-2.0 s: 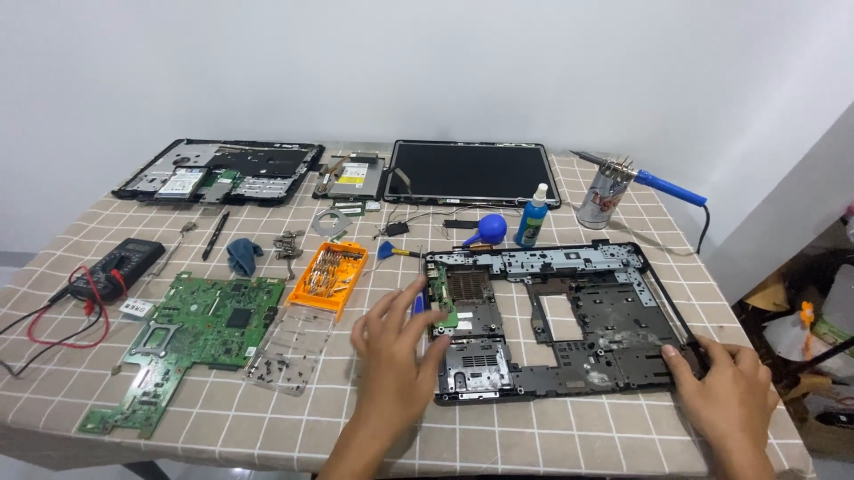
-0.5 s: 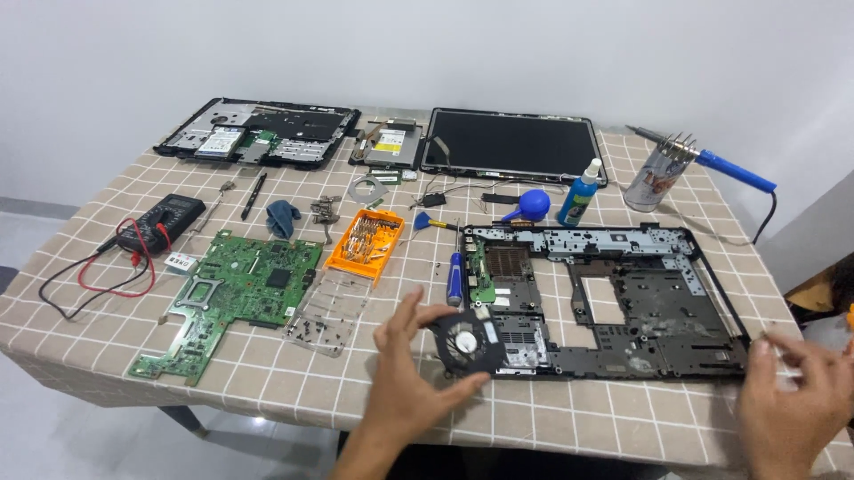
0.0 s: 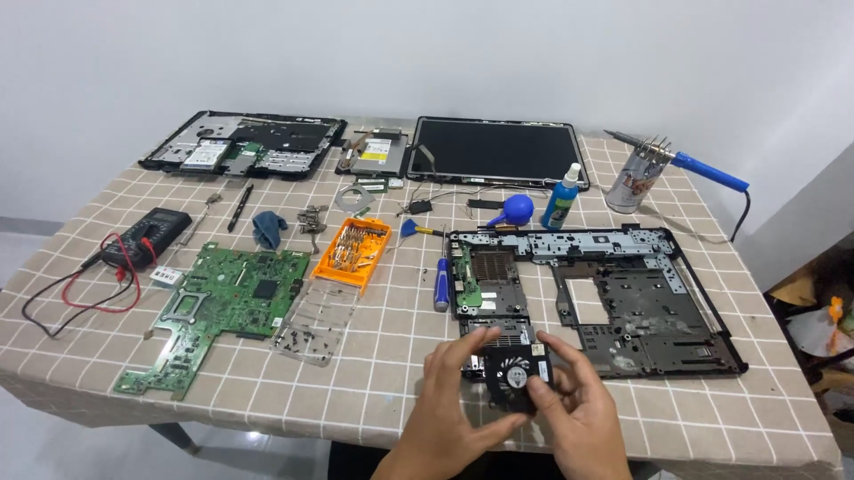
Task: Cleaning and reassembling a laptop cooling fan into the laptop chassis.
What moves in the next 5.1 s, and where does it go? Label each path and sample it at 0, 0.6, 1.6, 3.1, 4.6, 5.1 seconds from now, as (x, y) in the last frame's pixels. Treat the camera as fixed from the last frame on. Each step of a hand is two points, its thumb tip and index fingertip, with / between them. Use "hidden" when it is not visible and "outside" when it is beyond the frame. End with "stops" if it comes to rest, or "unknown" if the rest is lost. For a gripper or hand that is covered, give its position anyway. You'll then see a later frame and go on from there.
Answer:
black laptop cooling fan: (515, 377) (508, 368) (501, 290) (486, 240) (498, 247) (494, 252)
left hand: (524, 423)/(488, 332) (500, 402)/(472, 327) (480, 281)/(484, 248) (460, 227)/(479, 230) (490, 275)/(475, 222) (484, 267)/(469, 218)
right hand: (530, 379)/(541, 334) (546, 347)/(533, 342) (506, 324)/(507, 260) (507, 250)/(503, 238) (506, 239)/(508, 229) (501, 276)/(505, 232)

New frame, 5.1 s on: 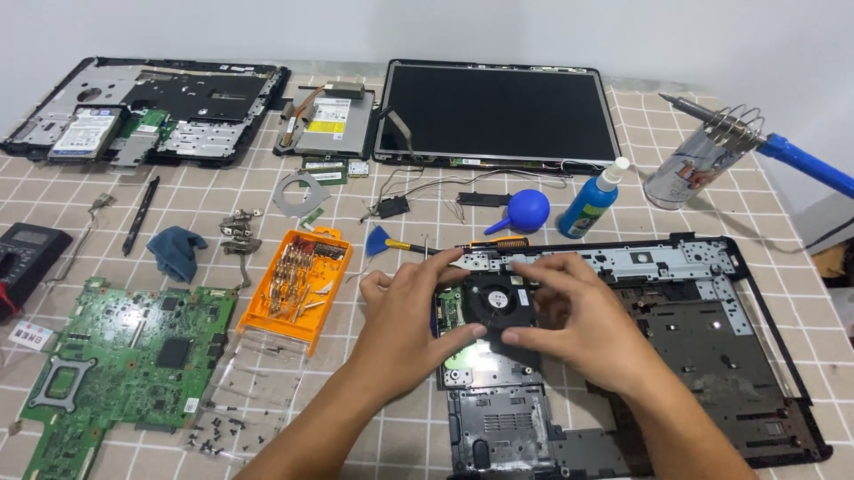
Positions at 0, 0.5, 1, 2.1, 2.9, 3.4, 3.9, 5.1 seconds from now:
left hand: (484, 330)/(461, 252) (477, 331)/(461, 265) (476, 325)/(465, 272) (461, 319)/(466, 263) (462, 316)/(470, 257) (475, 336)/(483, 272) (458, 314)/(457, 279) (451, 313)/(472, 288)
right hand: (507, 337)/(512, 262) (502, 339)/(505, 297) (506, 334)/(514, 307) (524, 334)/(531, 325) (506, 340)/(500, 279) (503, 332)/(501, 291) (505, 328)/(497, 285) (577, 286)/(541, 259)

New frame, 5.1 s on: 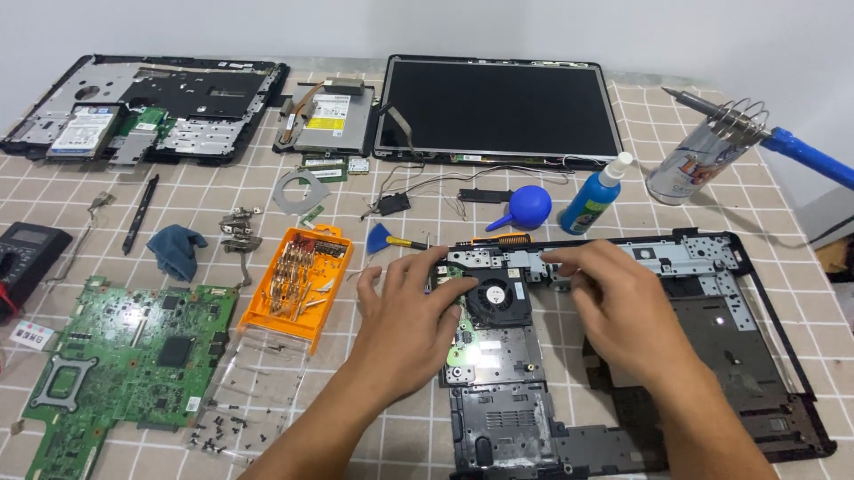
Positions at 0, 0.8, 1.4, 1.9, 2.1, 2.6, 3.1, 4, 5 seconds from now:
left hand: (454, 310)/(474, 285) (454, 311)/(473, 287) (483, 345)/(465, 266) (489, 353)/(455, 245) (484, 353)/(459, 249) (478, 314)/(439, 236) (377, 287)/(398, 237) (434, 305)/(429, 295) (393, 317)/(396, 301)
right hand: (581, 282)/(544, 255) (516, 320)/(499, 300) (509, 325)/(497, 296) (507, 327)/(492, 290) (507, 323)/(493, 269) (501, 336)/(492, 288) (503, 337)/(492, 289) (502, 336)/(491, 290) (450, 400)/(423, 348)

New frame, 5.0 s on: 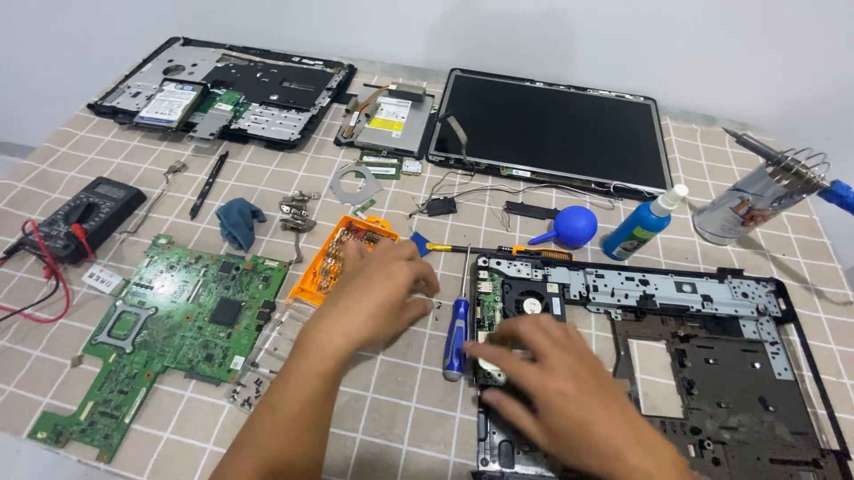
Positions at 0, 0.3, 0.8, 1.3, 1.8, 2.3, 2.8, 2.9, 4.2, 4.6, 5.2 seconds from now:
blue and grey screwdriver: (456, 329) (456, 329) (459, 349) (559, 350) (625, 334) (639, 332) (646, 322) (656, 319) (671, 304) (671, 304) (659, 314)
left hand: (435, 312)/(438, 297) (439, 317)/(441, 309) (433, 300)/(438, 310) (444, 285)/(446, 306) (474, 317)/(473, 293) (477, 312)/(476, 290) (479, 304)/(483, 303) (477, 305)/(481, 299) (504, 291)/(505, 302) stops
right hand: (481, 398)/(461, 344) (468, 408)/(445, 367) (458, 422)/(438, 402) (594, 395)/(588, 342) (682, 374)/(687, 326) (697, 370)/(708, 322) (717, 354)/(724, 310) (730, 353)/(730, 313) (763, 323)/(747, 298) (761, 327)/(746, 296) (727, 354)/(732, 307)

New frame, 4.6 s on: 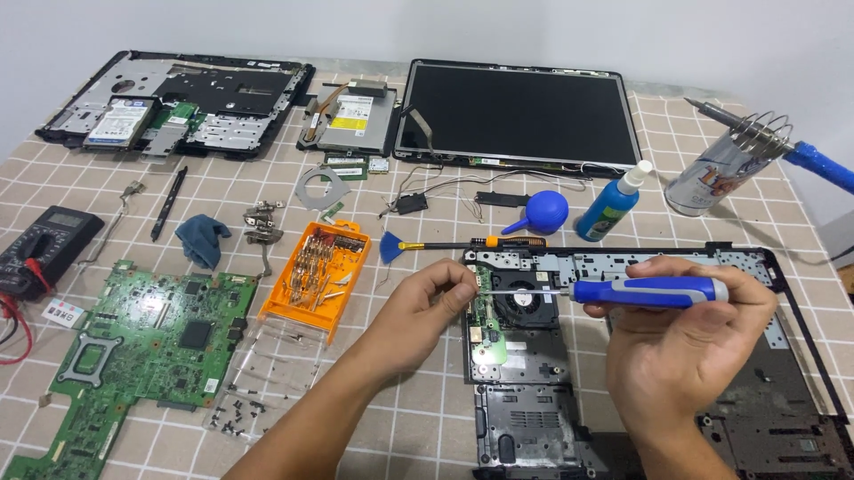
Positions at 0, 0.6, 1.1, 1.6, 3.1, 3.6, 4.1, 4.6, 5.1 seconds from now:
blue and grey screwdriver: (627, 291) (613, 304) (611, 302) (612, 299) (545, 253) (576, 248) (580, 244) (568, 245) (563, 251)
left hand: (473, 287)/(477, 295) (471, 284)/(472, 296) (475, 295)/(475, 304) (478, 296)/(478, 305) (389, 240)/(405, 254) (392, 241)/(409, 255) (392, 243)/(408, 259) (395, 244)/(410, 256) (494, 331)/(479, 335)
right hand: (722, 304)/(710, 271) (690, 336)/(696, 284) (686, 326)/(696, 282) (694, 316)/(703, 282) (509, 326)/(515, 306) (512, 332)/(527, 277) (522, 336)/(535, 279) (525, 331)/(534, 300) (530, 330)/(531, 297)

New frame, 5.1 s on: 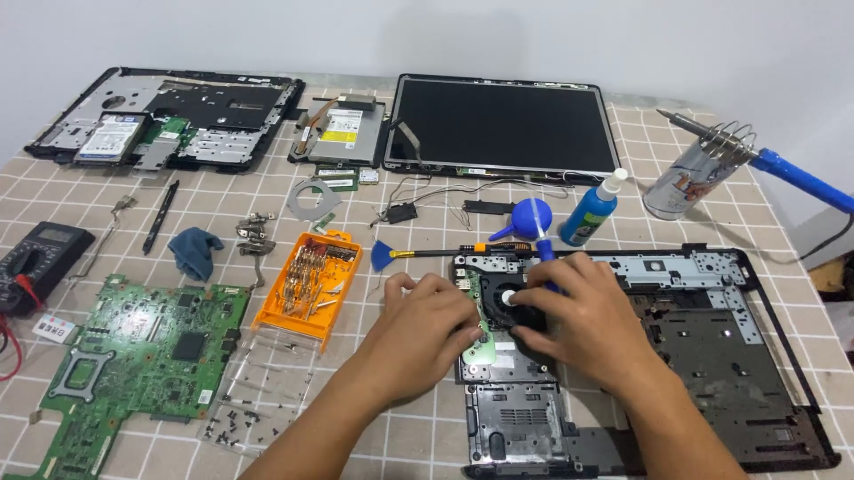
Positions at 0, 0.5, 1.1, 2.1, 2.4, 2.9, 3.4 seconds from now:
blue and grey screwdriver: (546, 255) (547, 256) (424, 338) (416, 338) (386, 337) (357, 364) (365, 371)
left hand: (481, 333)/(467, 338) (480, 332)/(471, 332) (409, 253)/(414, 268) (405, 253)/(411, 270) (392, 249)/(402, 266) (390, 259)/(393, 270) (399, 281)/(391, 282)
right hand: (516, 332)/(516, 299) (516, 322)/(516, 302) (443, 428)/(437, 372) (493, 324)/(519, 281) (500, 336)/(520, 255) (511, 335)/(502, 278) (513, 332)/(516, 288)

